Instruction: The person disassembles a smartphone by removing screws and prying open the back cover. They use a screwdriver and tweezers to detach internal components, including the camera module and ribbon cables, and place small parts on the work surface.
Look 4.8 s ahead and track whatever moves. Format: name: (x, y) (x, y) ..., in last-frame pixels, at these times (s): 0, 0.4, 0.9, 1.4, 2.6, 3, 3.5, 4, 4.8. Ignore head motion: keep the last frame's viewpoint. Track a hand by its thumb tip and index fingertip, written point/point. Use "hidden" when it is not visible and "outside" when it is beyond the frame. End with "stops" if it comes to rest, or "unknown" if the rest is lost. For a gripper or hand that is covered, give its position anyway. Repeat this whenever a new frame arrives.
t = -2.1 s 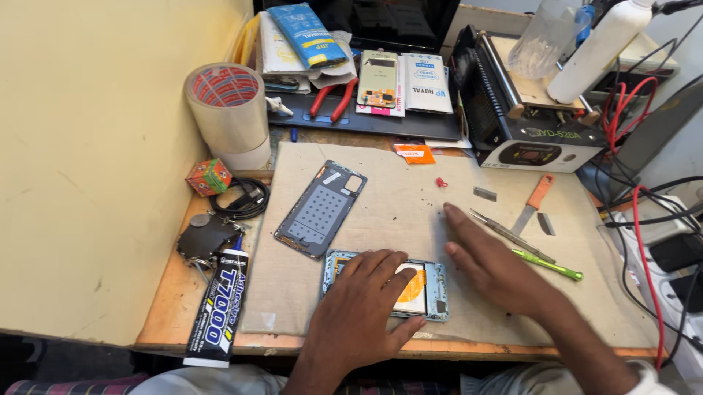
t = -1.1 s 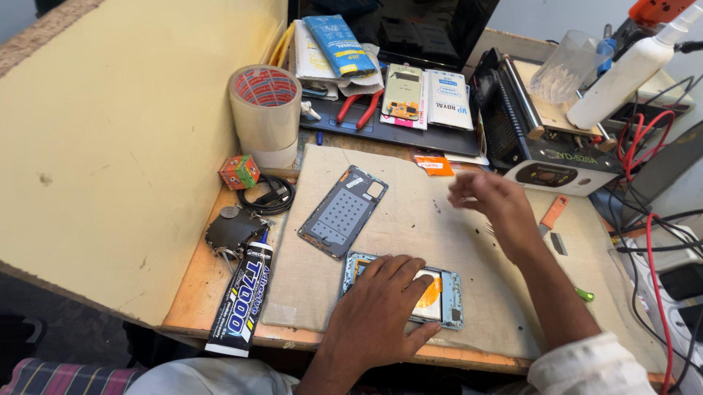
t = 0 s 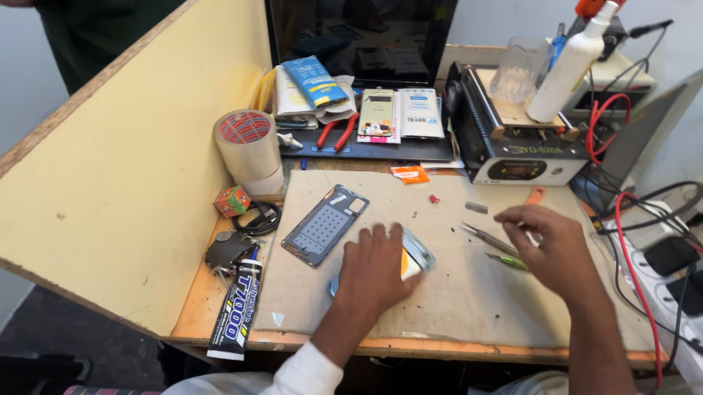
opened light-blue smartphone: (384, 269) (381, 282) (391, 296) (400, 292) stops
green precision screwdriver: (514, 262) (514, 262) (514, 262) (531, 266) (467, 276) (460, 274) (442, 294) (452, 290) (448, 293)
left hand: (418, 273)/(392, 232) (363, 264)/(395, 242) (367, 311)/(380, 265) (382, 335)/(372, 262) (425, 329)/(409, 281) (424, 329)/(409, 282) (423, 326)/(409, 281) stops
right hand: (506, 227)/(501, 217) (377, 346)/(388, 310) (434, 343)/(439, 310) (544, 277)/(546, 264) (478, 290)/(479, 272) (470, 283)/(476, 268) (449, 298)/(506, 317) (451, 308)/(470, 294) (465, 293)/(511, 297)

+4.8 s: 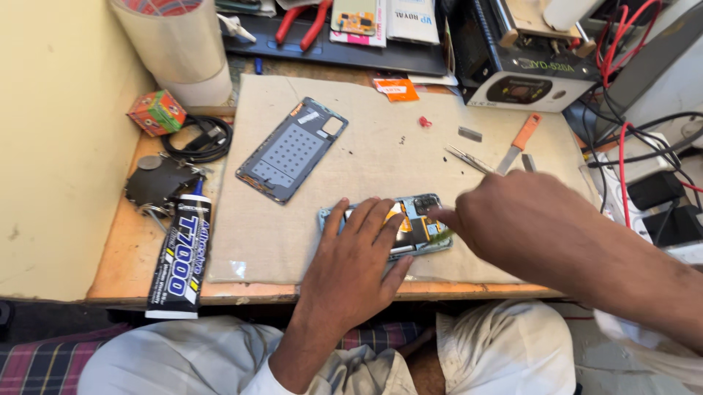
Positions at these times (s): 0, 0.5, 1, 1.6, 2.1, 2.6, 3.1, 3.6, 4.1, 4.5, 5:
green precision screwdriver: (444, 234) (449, 231) (453, 228) (532, 210) (559, 240) (559, 240) (529, 215) (523, 244) (496, 235) (486, 235) (461, 238)
metal tweezers: (475, 163) (475, 163) (475, 163) (475, 163) (494, 153) (503, 214) (506, 201) (511, 187) stops
left hand: (408, 262)/(394, 214) (410, 262)/(395, 215) (407, 261)/(392, 216) (404, 258)/(403, 257) (399, 249)/(400, 245) (385, 151)/(382, 148) (396, 238)/(391, 207) (441, 246)/(442, 241) (442, 249)/(447, 226) (440, 249)/(444, 236) (434, 251)/(449, 238)
right hand: (457, 231)/(505, 235) (452, 244)/(434, 206) (460, 239)/(444, 227) (531, 218)/(539, 205) (483, 158)/(489, 148) (498, 224)/(493, 205) (527, 228)/(538, 216) (513, 250)/(516, 238) (478, 245)/(484, 231) (473, 247)/(488, 239) (471, 238)/(493, 236)

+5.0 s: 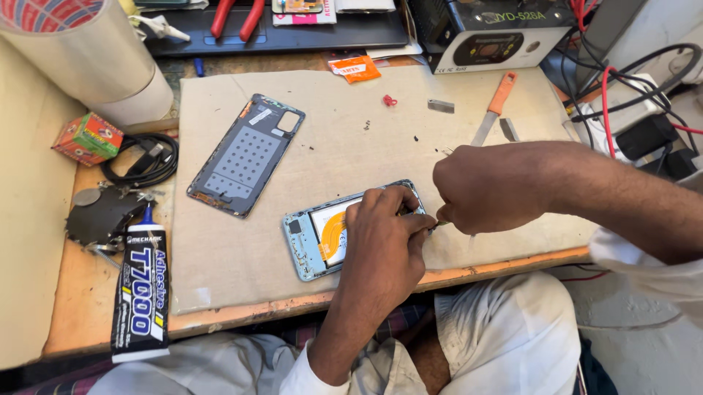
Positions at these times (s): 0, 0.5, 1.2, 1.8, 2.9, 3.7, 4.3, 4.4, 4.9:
green precision screwdriver: (440, 224) (444, 223) (465, 212) (448, 214) (470, 201) (473, 206) (534, 231) (556, 230) (573, 255)
left hand: (418, 238)/(432, 222) (412, 235)/(422, 217) (443, 219)/(455, 202) (415, 220)/(412, 187) (420, 240)/(420, 212) (430, 244)/(427, 220) (435, 247)/(426, 243) (414, 245)/(408, 245) (492, 259)/(496, 243)
right hand: (452, 221)/(476, 215) (448, 226)/(480, 219) (429, 161)/(423, 150) (444, 198)/(451, 183) (458, 205)/(445, 185) (479, 197)/(471, 179) (557, 231)/(559, 227) (607, 236)/(610, 237) (630, 270)/(640, 281)

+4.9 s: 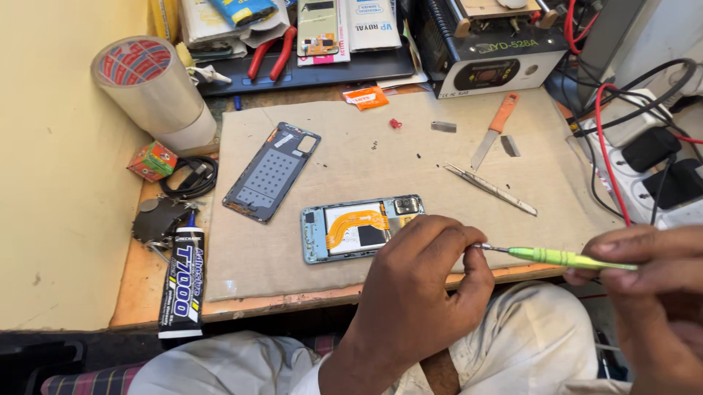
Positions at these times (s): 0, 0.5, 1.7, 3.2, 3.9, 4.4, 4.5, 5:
green precision screwdriver: (560, 258) (435, 279) (417, 265) (393, 298) (436, 275) (462, 260) (493, 241) (466, 215)
metal tweezers: (491, 189) (491, 189) (461, 231) (454, 260) (526, 182) (503, 170) stops
left hand: (473, 256)/(475, 242) (451, 247)/(488, 250) (439, 261)/(438, 209) (428, 278)/(440, 244) (396, 260)/(416, 250) (413, 253)/(414, 234) (413, 252)/(398, 221) (439, 242)/(441, 228)
right hand: (618, 273)/(626, 283) (485, 282)/(494, 276) (465, 236)/(462, 217) (456, 263)/(455, 247) (518, 187)/(521, 167) (491, 266)/(480, 259) (514, 232)/(509, 229) (457, 211)/(474, 206)

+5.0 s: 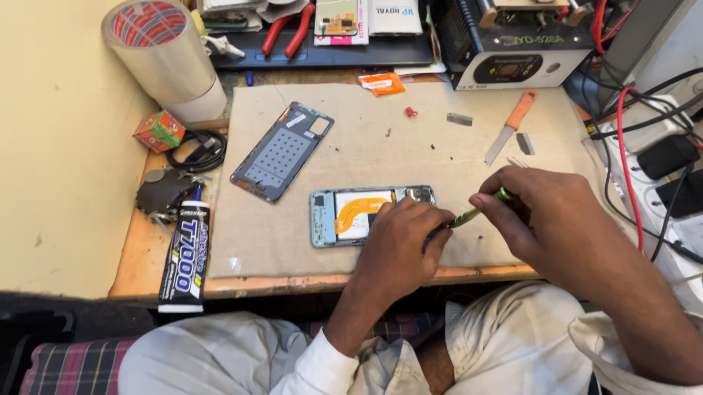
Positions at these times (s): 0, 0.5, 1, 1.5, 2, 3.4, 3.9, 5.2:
green precision screwdriver: (479, 210) (471, 207) (470, 208) (469, 206) (465, 207) hidden (458, 214) (479, 251)
left hand: (447, 235)/(450, 221) (445, 234)/(446, 220) (444, 235)/(445, 221) (442, 234)/(445, 220) (438, 232)/(442, 220) (470, 226)/(458, 208) (459, 239)/(443, 200) (427, 246)/(427, 211)
right hand: (471, 204)/(488, 201) (465, 203)/(494, 198) (469, 208)/(495, 204) (467, 208)/(493, 191) (463, 203)/(489, 187) (459, 222)/(467, 196) (470, 213)/(451, 200) (490, 260)/(486, 245)

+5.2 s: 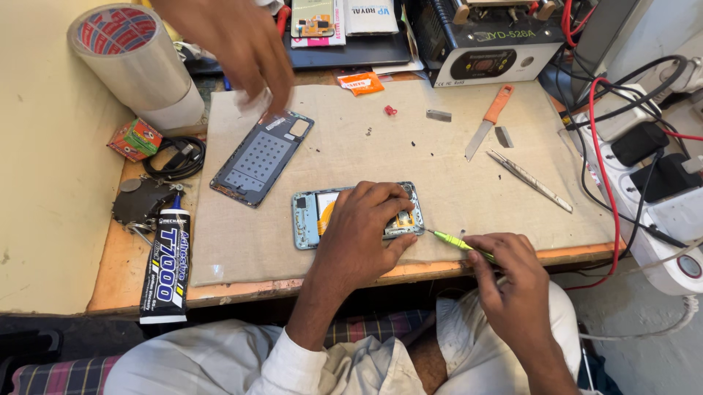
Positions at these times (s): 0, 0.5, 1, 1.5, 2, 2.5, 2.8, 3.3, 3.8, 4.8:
green precision screwdriver: (464, 245) (469, 193) (457, 170) (446, 172) (451, 191) (431, 212) (431, 211) (442, 201) (444, 189) (472, 186)
left hand: (412, 243)/(411, 208) (411, 242)/(401, 198) (413, 241)/(400, 196) (413, 242)/(399, 198) (413, 243)/(400, 198) (411, 242)/(400, 198) (413, 242)/(400, 197) (414, 238)/(400, 194) (413, 240)/(400, 196) (417, 237)/(394, 187)
right hand: (474, 254)/(470, 239) (470, 199)/(472, 177) (449, 171)/(452, 149) (443, 174)/(442, 150) (447, 195)/(443, 173) (441, 205)/(464, 211) (447, 213)/(462, 206) (457, 191)/(464, 181) (441, 197)/(431, 184) (469, 186)/(469, 169)

